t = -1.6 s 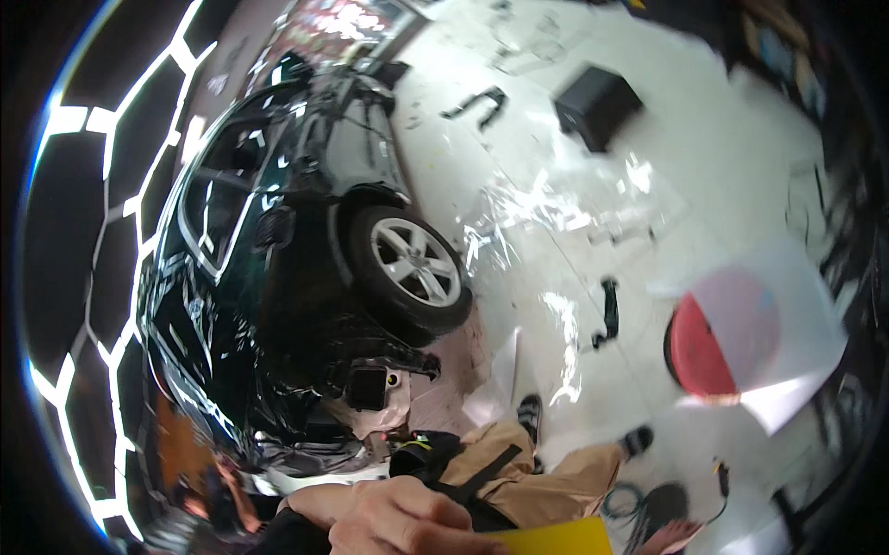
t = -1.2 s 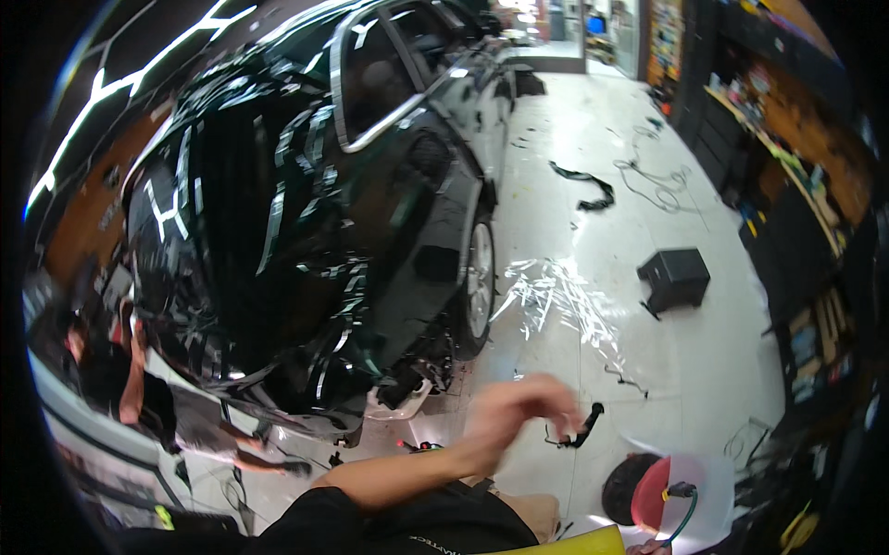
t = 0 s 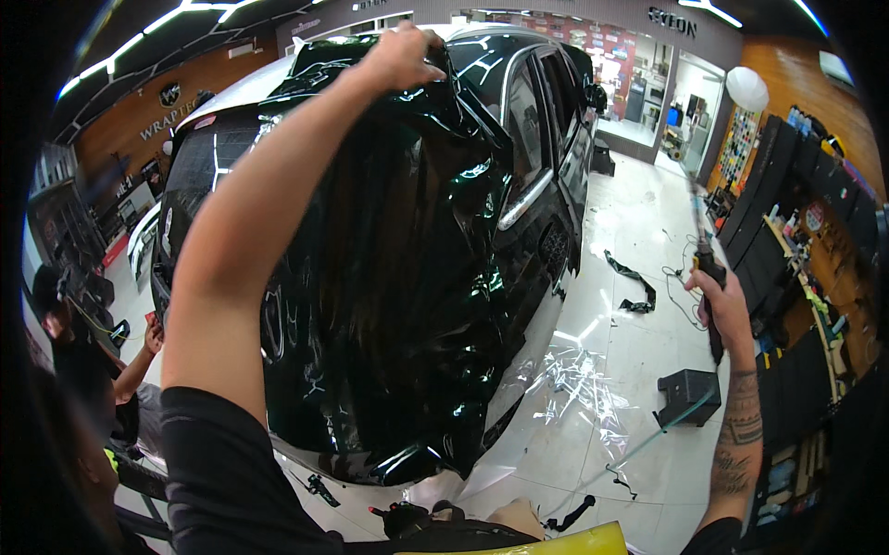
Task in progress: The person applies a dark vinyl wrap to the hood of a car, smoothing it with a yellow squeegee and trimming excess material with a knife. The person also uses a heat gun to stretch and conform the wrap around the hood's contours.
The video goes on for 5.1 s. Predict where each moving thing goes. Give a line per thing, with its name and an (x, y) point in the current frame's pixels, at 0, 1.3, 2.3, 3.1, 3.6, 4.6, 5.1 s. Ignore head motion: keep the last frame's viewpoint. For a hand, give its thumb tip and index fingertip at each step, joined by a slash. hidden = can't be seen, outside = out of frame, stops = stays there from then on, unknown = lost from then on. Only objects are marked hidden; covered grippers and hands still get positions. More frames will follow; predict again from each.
dark green vinyl wrap sheet: (382, 264) (152, 394) (380, 229) (389, 263) (397, 291) stops
gas heat torch with hose: (707, 264) (498, 160) (532, 177) outside hidden hidden hidden
left hand: (443, 82)/(443, 48) outside (452, 52)/(459, 42) (486, 442)/(495, 435) (499, 503)/(507, 489) (409, 371)/(381, 332) (441, 385)/(418, 346)
right hand: (698, 271)/(692, 274) (520, 147)/(524, 142) (547, 186)/(544, 163) outside outside (696, 551)/outside (680, 422)/(665, 416)

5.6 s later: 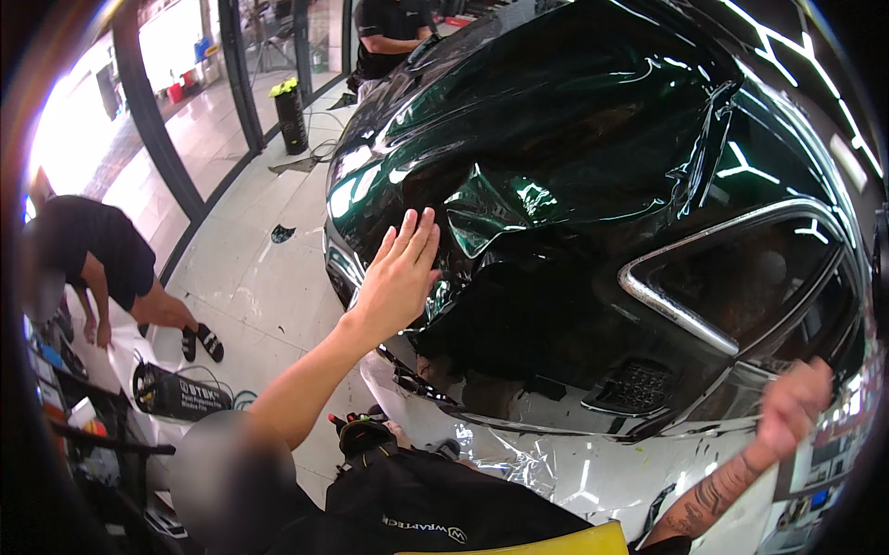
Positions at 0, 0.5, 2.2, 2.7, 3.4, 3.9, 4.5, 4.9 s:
dark green vinyl wrap sheet: (542, 146) (506, 141) (491, 215) (490, 233) (463, 248) (460, 176) (525, 177) (556, 178)
slim silver utility knife: hidden (516, 150) (417, 213) hidden hidden (489, 174) (680, 251) (672, 125)
left hand: (433, 273)/(432, 245) (442, 261)/(479, 248) (507, 283)/(526, 290) (500, 283)/(514, 286) (489, 286)/(510, 293) (480, 295)/(502, 295) (440, 303)/(474, 304) (569, 325)/(566, 297)
right hand: (751, 393)/(752, 375) (565, 143)/(541, 144) (405, 183)/(417, 182) (409, 199)/(415, 199) (430, 208)/(440, 207) (500, 149)/(505, 148) (708, 228)/(712, 215) (708, 166)/(711, 171)

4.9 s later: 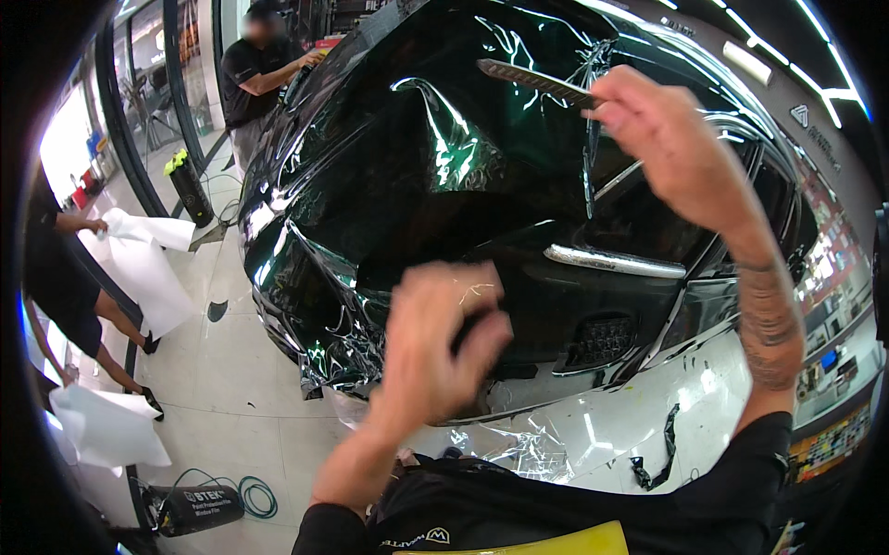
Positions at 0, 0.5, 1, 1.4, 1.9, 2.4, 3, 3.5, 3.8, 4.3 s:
dark green vinyl wrap sheet: (444, 166) (444, 166) (444, 166) (444, 166) (444, 166) (444, 166) (424, 199) (405, 183) (429, 153) (426, 143)
slim silver utility knife: (549, 86) (455, 230) (593, 241) (484, 347) (299, 398) hidden hidden hidden hidden hidden
left hand: (505, 314)/(492, 288) (539, 367)/(537, 368) (570, 478)/(575, 461) (494, 404)/(498, 347) (295, 391)/(321, 421) (220, 443)/(238, 438) outside outside outside outside
right hand: (597, 116)/(602, 119) (471, 256)/(491, 242) (605, 261)/(601, 256) (518, 381)/(515, 364) (327, 465)/(325, 429) outside/(280, 547) (562, 231)/(560, 225) outside outside/(647, 16) (609, 153)/(615, 151)

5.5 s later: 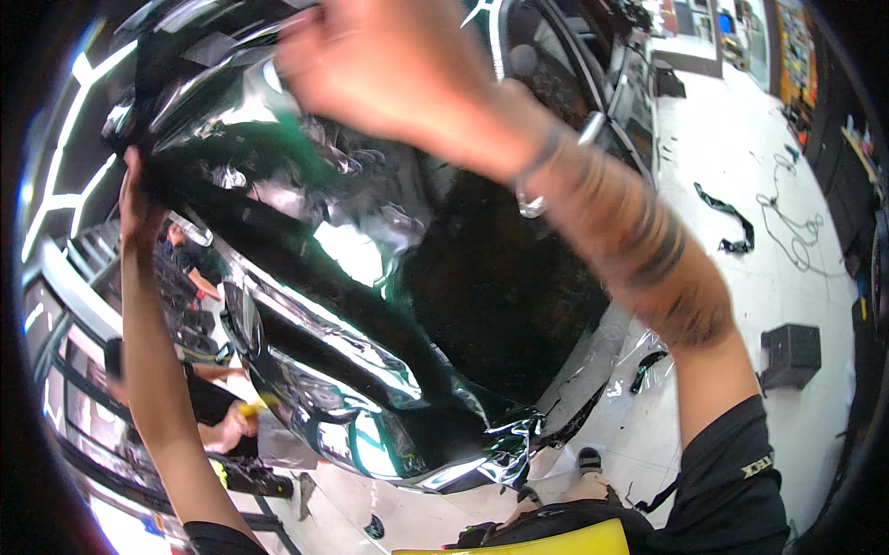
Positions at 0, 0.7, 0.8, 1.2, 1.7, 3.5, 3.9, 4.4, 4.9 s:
dark green vinyl wrap sheet: (326, 250) (360, 264) (371, 265) (389, 291) (384, 284) (381, 277) (391, 297) (380, 320) (394, 299)
yellow squeegee: (556, 541) (556, 541) (556, 541) (556, 541) (556, 541) (556, 541) (556, 541) (547, 551) (441, 479)
left hand: (138, 150)/(163, 140) (206, 93)/(219, 106) (226, 97)/(229, 100) (224, 71)/(238, 73) (300, 101)/(303, 91) (303, 79)/(307, 29) (383, 108)/(387, 72) (382, 95)/(387, 66) (395, 96)/(404, 68)
right hand: (301, 79)/(331, 66) (391, 53)/(394, 69) (425, 47)/(420, 54) (412, 37)/(434, 49) (389, 74)/(452, 58) (382, 53)/(429, 44) (391, 39)/(417, 37) (499, 551)/(488, 548) (415, 462)/(405, 451)

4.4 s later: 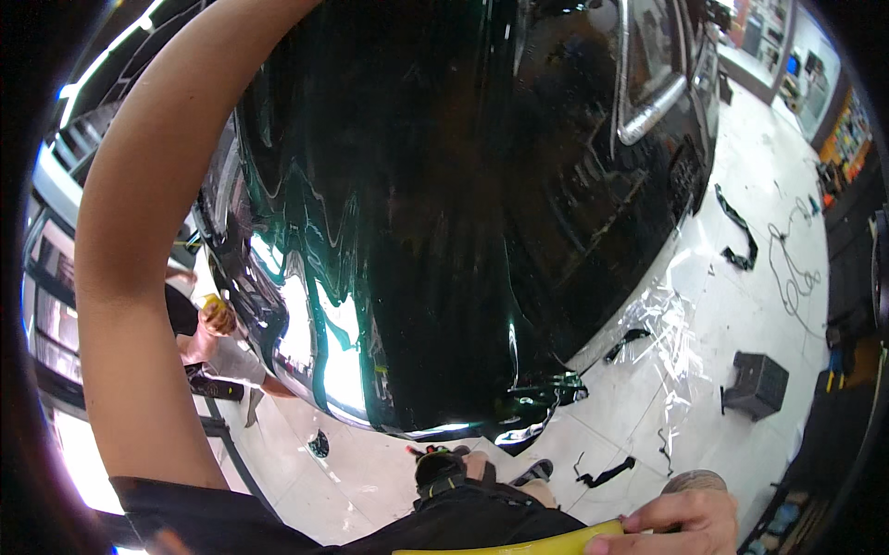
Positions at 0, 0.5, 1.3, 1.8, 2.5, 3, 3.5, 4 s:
dark green vinyl wrap sheet: (389, 222) (404, 198) (382, 208) (385, 192) (395, 174) (408, 139) (400, 140) (382, 138)
yellow squeegee: (549, 541) (422, 429) (474, 357) (417, 425) (452, 260) outside outside (474, 7)
right hand: outside (415, 425)/(407, 411) (454, 269)/(470, 219) (440, 366)/(460, 350) (396, 270)/(370, 233) outside outside outside

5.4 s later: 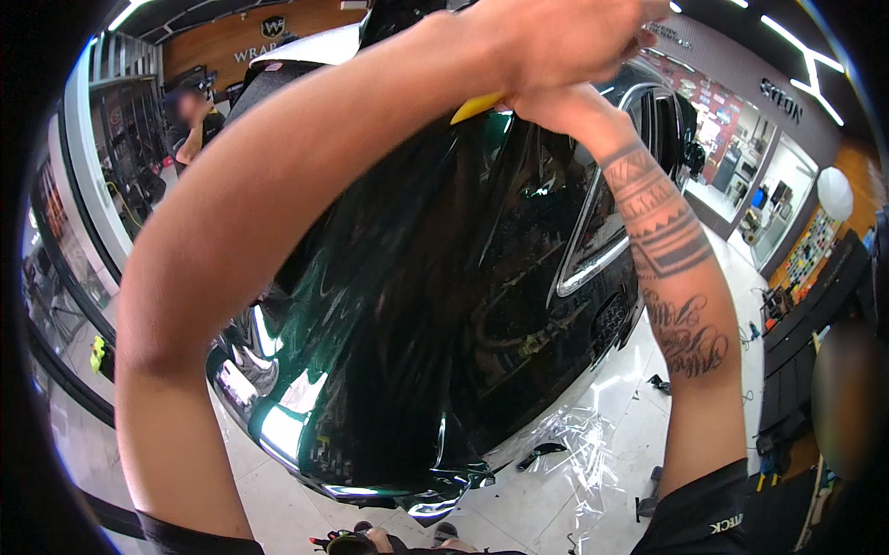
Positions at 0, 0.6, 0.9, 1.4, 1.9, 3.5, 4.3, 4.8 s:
dark green vinyl wrap sheet: (403, 271) (385, 264) (369, 277) (360, 299) (336, 341) (369, 304) (375, 287) (379, 274)
yellow squeegee: (479, 105) (477, 171) (482, 113) (476, 133) (519, 287) hidden (425, 496) (413, 483)
left hand: (618, 31)/(619, 6) (369, 96)/(323, 68) (350, 126)/(302, 110) (317, 171)/(318, 135) (275, 242)/(277, 184) (444, 435)/(450, 426) (448, 440)/(451, 431) (450, 431)/(454, 423)
right hand: (491, 96)/(476, 75) (504, 157)/(482, 150) (502, 115)/(486, 111) (488, 178)/(469, 137) (516, 325)/(525, 297) (418, 441)/(446, 432) (420, 450)/(437, 432) (432, 440)/(451, 431)

